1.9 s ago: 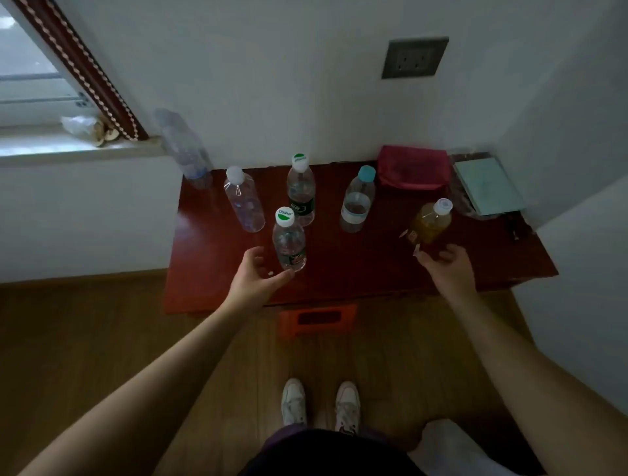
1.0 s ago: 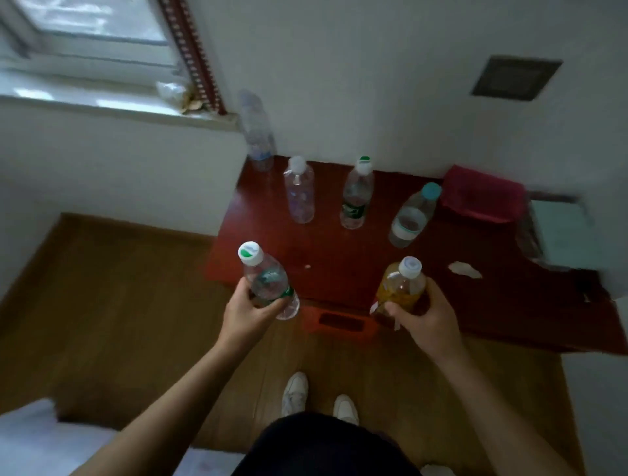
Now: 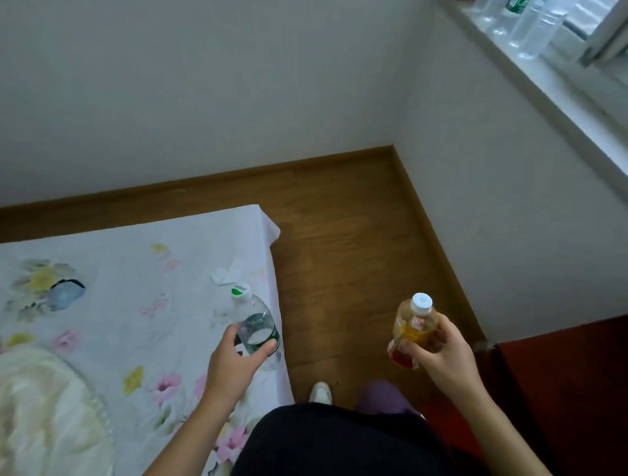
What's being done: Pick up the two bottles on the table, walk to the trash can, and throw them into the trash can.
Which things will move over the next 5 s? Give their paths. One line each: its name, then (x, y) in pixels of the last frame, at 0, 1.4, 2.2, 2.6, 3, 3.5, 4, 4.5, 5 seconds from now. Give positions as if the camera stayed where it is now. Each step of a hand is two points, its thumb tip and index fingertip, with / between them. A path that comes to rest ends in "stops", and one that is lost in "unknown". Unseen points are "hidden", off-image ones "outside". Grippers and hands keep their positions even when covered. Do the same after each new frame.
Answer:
clear water bottle with green label and white-green cap: (255, 322) (230, 83) (148, 102) (70, 108) outside outside outside outside outside
amber tea bottle with white cap: (413, 332) (326, 80) (177, 55) (120, 70) (61, 78) outside outside outside outside
left hand: (275, 341)/(254, 324) (245, 93)/(229, 92) (165, 108)/(151, 117) (90, 111)/(78, 125) (0, 102)/outside outside outside outside outside
right hand: (399, 346)/(413, 317) (320, 82)/(326, 74) (176, 48)/(167, 47) (116, 63)/(108, 61) (54, 71)/(47, 69) outside outside outside outside

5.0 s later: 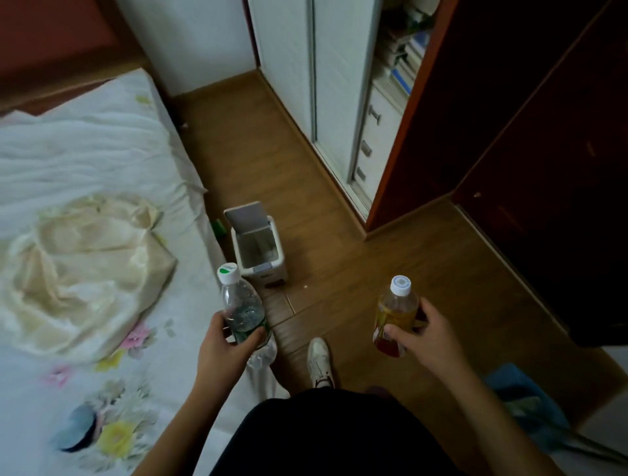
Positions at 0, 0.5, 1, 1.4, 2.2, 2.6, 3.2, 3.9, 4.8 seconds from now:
clear water bottle with green label and white-green cap: (245, 315) (219, 240) (188, 213) (194, 224) (210, 244) (215, 229) (255, 228) (256, 226) (252, 239)
amber tea bottle with white cap: (395, 317) (338, 227) (265, 196) (251, 223) (258, 252) (262, 246) stops
left hand: (263, 333)/(244, 318) (237, 258)/(213, 251) (210, 231)/(186, 233) (214, 237)/(196, 239) (225, 253)/(210, 253) (230, 239)/(214, 237) (263, 234)/(253, 232) (238, 251)/(240, 253) (230, 268)/(231, 271)
right hand: (384, 331)/(399, 302) (326, 228)/(337, 204) (255, 186)/(253, 173) (237, 219)/(237, 206) (248, 254)/(249, 241) (268, 245)/(267, 242) (291, 241)/(291, 241) (274, 229)/(274, 227) (257, 241)/(260, 236)

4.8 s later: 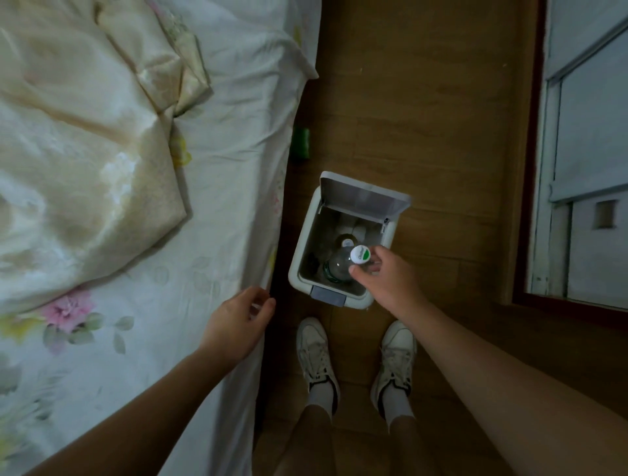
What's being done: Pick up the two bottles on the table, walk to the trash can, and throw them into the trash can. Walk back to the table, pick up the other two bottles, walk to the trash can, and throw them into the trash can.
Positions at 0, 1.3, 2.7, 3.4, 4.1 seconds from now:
left hand: (272, 300)/(272, 300) outside outside outside outside
right hand: (351, 268)/(361, 253) outside unknown

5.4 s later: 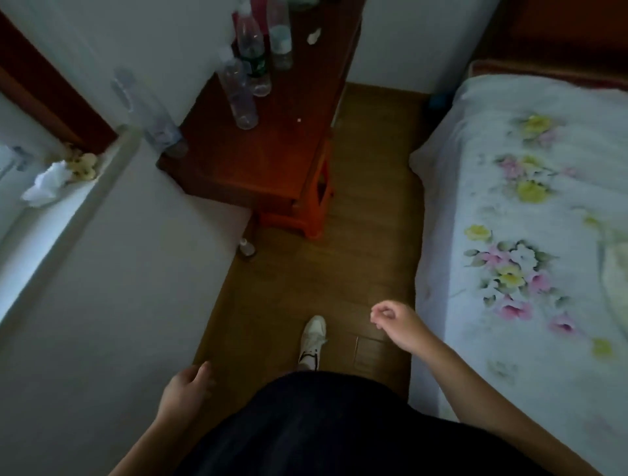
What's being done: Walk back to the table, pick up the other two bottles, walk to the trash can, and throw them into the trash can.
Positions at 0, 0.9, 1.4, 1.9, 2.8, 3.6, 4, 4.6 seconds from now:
clear water bottle with dark green label and white-green cap: (253, 54) (253, 54) (253, 54) (253, 54) (253, 54) (261, 58) (283, 53) (481, 101)
clear water bottle with blue cap and pale label: (280, 34) (280, 34) (280, 34) (280, 34) (280, 34) (290, 36) (291, 33) (390, 86)
left hand: (206, 366)/(212, 381) (352, 167)/(353, 176) (367, 124)/(369, 131) (385, 57)/(386, 65) (334, 62)/(341, 71) (278, 39)/(258, 48) (297, 29)/(284, 41) (473, 88)/(485, 99)
right hand: (369, 313)/(368, 315) (480, 198)/(476, 204) (481, 117)/(479, 125) (495, 84)/(493, 90) outside/(351, 6) (295, 16)/(284, 11) (301, 3)/(287, 8) (414, 56)/(393, 67)

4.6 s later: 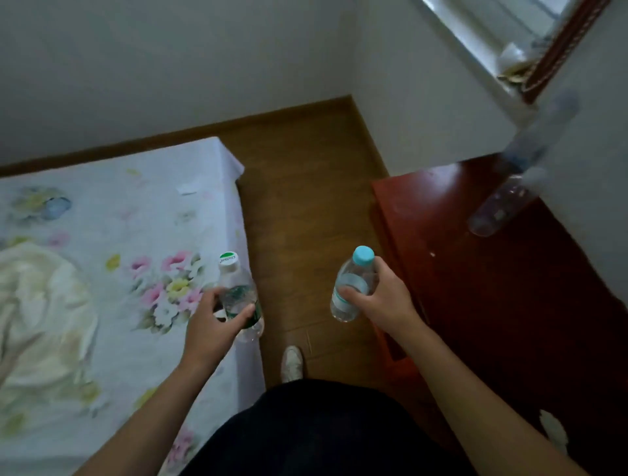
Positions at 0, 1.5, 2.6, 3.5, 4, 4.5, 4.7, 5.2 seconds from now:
clear water bottle with dark green label and white-green cap: (239, 297) (168, 200) (164, 79) (71, 62) (40, 89) outside outside outside
clear water bottle with blue cap and pale label: (352, 285) (281, 134) (249, 37) (147, 27) (20, 37) outside outside outside
left hand: (253, 307)/(235, 293) (175, 187)/(160, 193) (169, 65)/(159, 69) (70, 42)/(61, 53) (27, 63)/(33, 84) outside outside outside
right hand: (338, 289)/(353, 265) (266, 122)/(275, 113) (235, 25)/(242, 22) (135, 21)/(136, 20) (6, 25)/(0, 29) outside outside outside

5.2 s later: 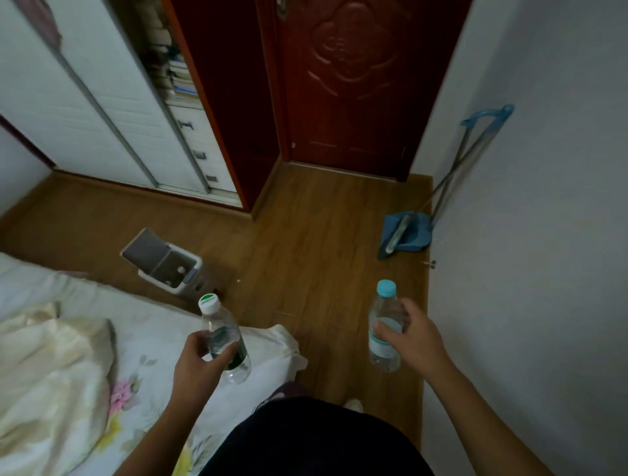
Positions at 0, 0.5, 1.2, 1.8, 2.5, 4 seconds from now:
clear water bottle with dark green label and white-green cap: (225, 339) (242, 251) (197, 222) (144, 282) (86, 251) (168, 274)
clear water bottle with blue cap and pale label: (386, 327) (376, 237) (297, 167) (176, 174) (134, 204) (177, 264)
left hand: (236, 342)/(215, 335) (252, 238)/(237, 236) (204, 198)/(191, 204) (139, 248)/(135, 268) (75, 220)/(61, 237) (151, 278)/(158, 282)
right hand: (373, 322)/(385, 305) (361, 225)/(376, 214) (281, 157)/(287, 151) (163, 169)/(156, 162) (115, 197)/(115, 194) (181, 236)/(182, 236)

